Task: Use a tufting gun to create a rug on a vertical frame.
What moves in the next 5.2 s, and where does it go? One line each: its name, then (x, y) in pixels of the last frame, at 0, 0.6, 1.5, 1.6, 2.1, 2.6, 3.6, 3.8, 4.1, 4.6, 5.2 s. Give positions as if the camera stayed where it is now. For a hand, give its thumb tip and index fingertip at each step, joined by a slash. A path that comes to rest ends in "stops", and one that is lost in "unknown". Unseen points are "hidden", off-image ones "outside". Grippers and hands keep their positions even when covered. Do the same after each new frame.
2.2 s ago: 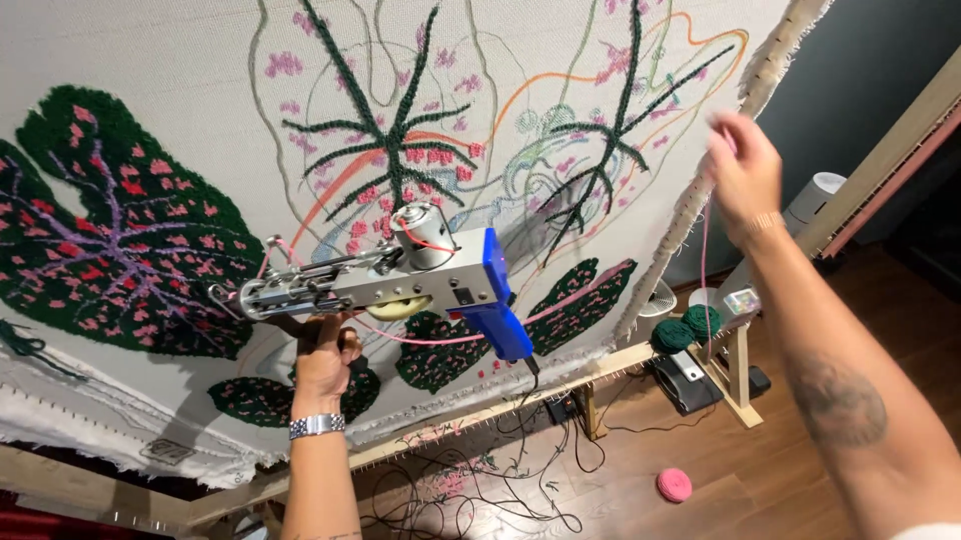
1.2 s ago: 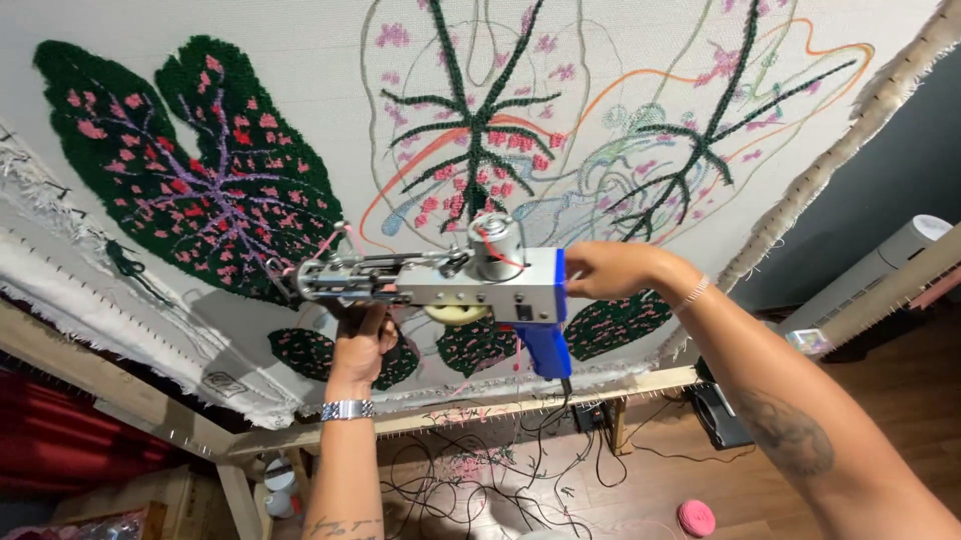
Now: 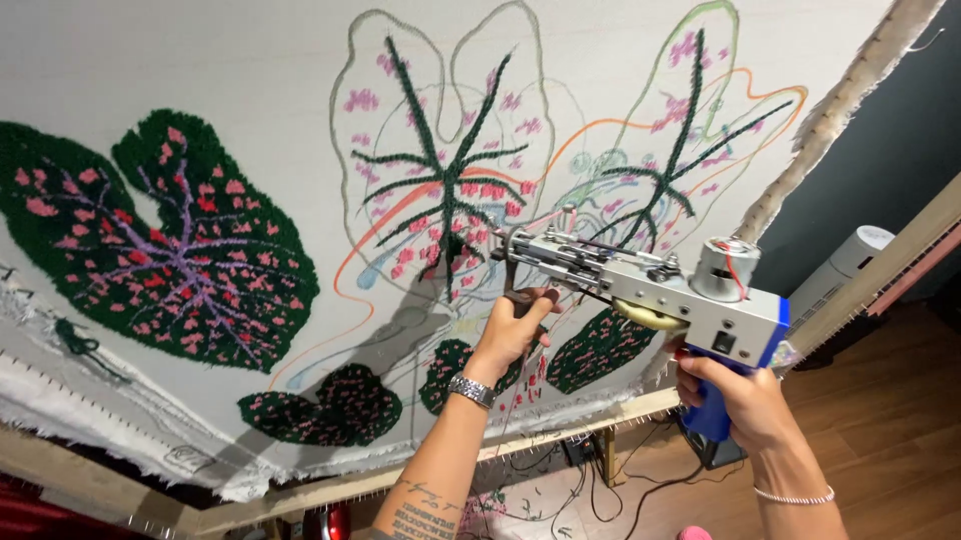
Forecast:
silver and blue tufting gun: (658, 297) (704, 278) (652, 266) (649, 267) (659, 263) (681, 272) (699, 286) (698, 284) (686, 277) (638, 271) (633, 265)
pink yarn strand: (518, 368) (564, 338) (556, 308) (564, 305) (557, 297) (575, 307) (581, 328) (579, 329) (574, 321) (553, 308) (547, 307)
left hand: (549, 296)/(556, 298) (595, 263)/(600, 274) (568, 245)/(569, 249) (566, 246)/(567, 247) (568, 238)/(572, 239) (579, 256)/(585, 240) (613, 281)/(610, 288) (606, 283)/(608, 285) (605, 270)/(603, 272) (578, 253)/(572, 260) (573, 243)/(575, 245)
right hand: (682, 364)/(672, 354) (726, 350)/(718, 334) (666, 333)/(662, 322) (664, 333)/(659, 325) (673, 327)/(668, 321) (701, 337)/(693, 322) (729, 360)/(727, 344) (724, 356)/(713, 339) (707, 347)/(699, 331) (656, 341)/(652, 328) (650, 330)/(643, 324)

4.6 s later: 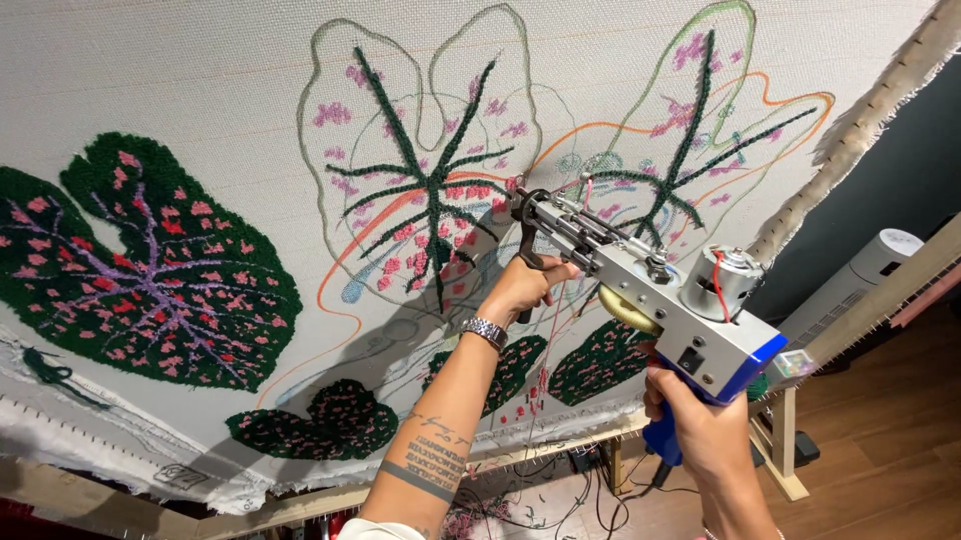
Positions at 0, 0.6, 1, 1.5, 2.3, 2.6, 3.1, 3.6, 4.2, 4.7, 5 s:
silver and blue tufting gun: (640, 291) (634, 286) (643, 280) (699, 304) (737, 313) (733, 315) (721, 314) (720, 312) (708, 322) (697, 313) (682, 310)
pink yarn strand: (553, 327) (545, 326) (548, 319) (587, 345) (610, 350) (608, 348) (599, 351) (600, 350) (595, 357) (583, 354) (575, 355)
left hand: (578, 270)/(573, 276) (572, 259)/(575, 260) (571, 256)/(571, 256) (597, 284)/(601, 291) (509, 216)/(509, 205) (511, 221)/(506, 213) (519, 221)/(509, 210) (531, 233)/(514, 228) (519, 215)/(510, 211) (532, 276)/(529, 269) (585, 304)/(589, 279)
right hand: (657, 370)/(654, 356) (650, 359)/(644, 351) (660, 355)/(656, 344) (721, 386)/(721, 364) (760, 401)/(764, 373) (759, 407)/(763, 369) (751, 406)/(755, 372) (749, 405)/(754, 374) (745, 413)/(744, 376) (730, 404)/(730, 378) (716, 398)/(711, 368)

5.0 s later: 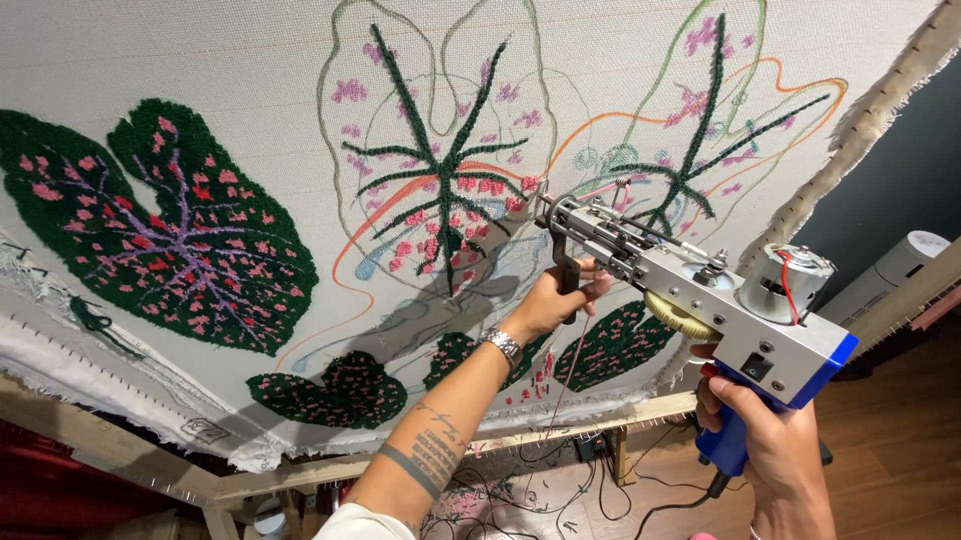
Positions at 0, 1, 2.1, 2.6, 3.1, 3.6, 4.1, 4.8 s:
silver and blue tufting gun: (689, 295) (678, 286) (611, 282) (625, 285) (640, 285) (685, 299) (720, 310) (712, 322)
pink yarn strand: (581, 337) (569, 329) (552, 315) (544, 316) (557, 310) (563, 332) (578, 337) (591, 340)
left hand: (593, 287)/(599, 264) (601, 272)/(602, 281) (547, 250)/(547, 248) (570, 259)/(564, 257) (585, 254)/(578, 250) (599, 269)/(589, 266) (614, 279)/(611, 277) (527, 206)/(521, 198)
right hand: (717, 380)/(714, 351) (702, 365)/(707, 335) (625, 365)/(630, 350) (638, 370)/(642, 363) (656, 371)/(657, 345) (710, 385)/(711, 360) (750, 399)/(751, 371) (746, 416)/(744, 388)

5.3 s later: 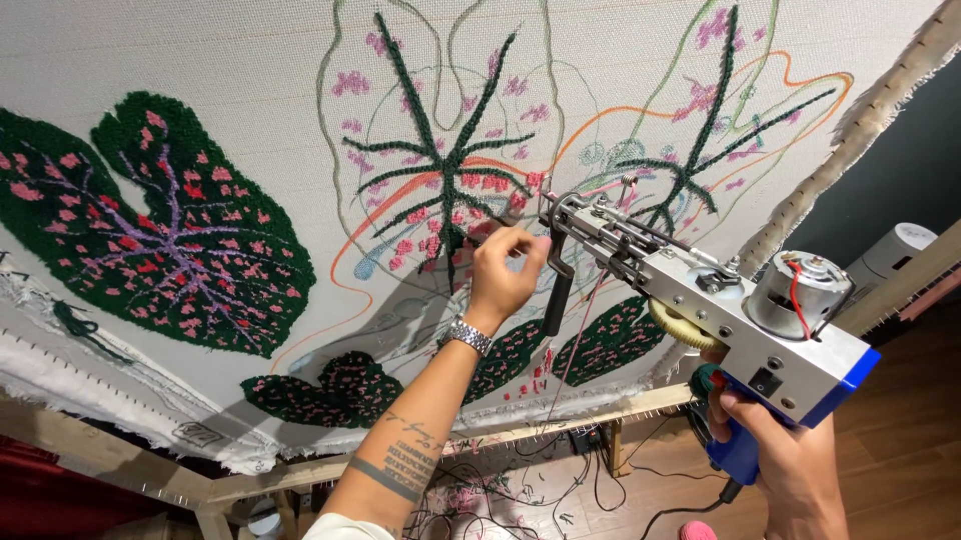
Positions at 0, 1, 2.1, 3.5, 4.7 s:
silver and blue tufting gun: (698, 305) (713, 311) (707, 308) (640, 282) (707, 296)
pink yarn strand: (581, 333) (589, 333) (582, 333) (560, 314) (576, 326)
left hand: (540, 238)/(532, 241) (537, 231)/(531, 230) (569, 253)/(574, 240) (587, 251)/(581, 257) (597, 269)/(616, 254)
right hand: (730, 398)/(730, 366) (747, 403)/(747, 371) (738, 396)/(736, 359) (660, 369)/(664, 350) (729, 384)/(727, 355)

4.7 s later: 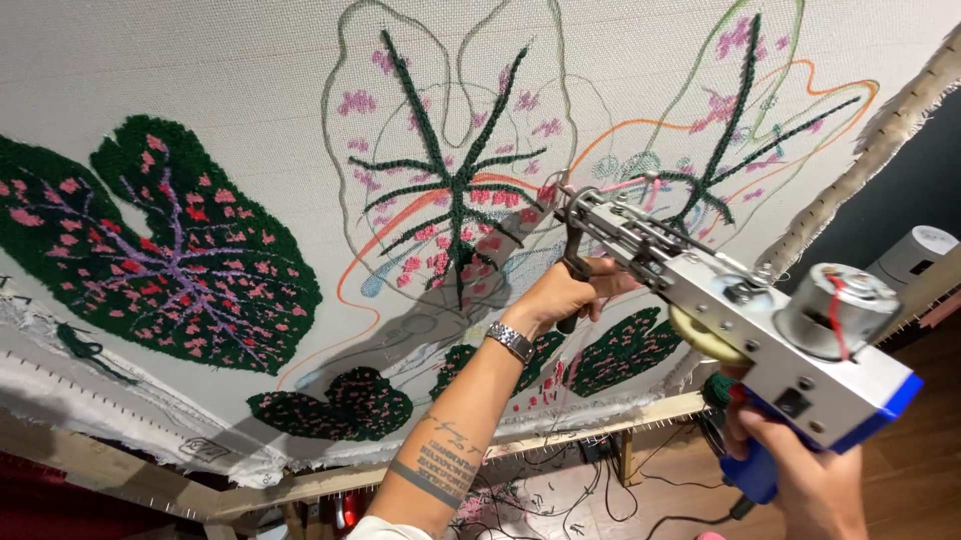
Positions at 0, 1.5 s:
silver and blue tufting gun: (721, 318) (791, 339)
pink yarn strand: (583, 345) (639, 354)
left hand: (604, 287)/(623, 270) (535, 217)/(537, 212)
right hand: (745, 414)/(743, 382) (826, 453)/(827, 405)

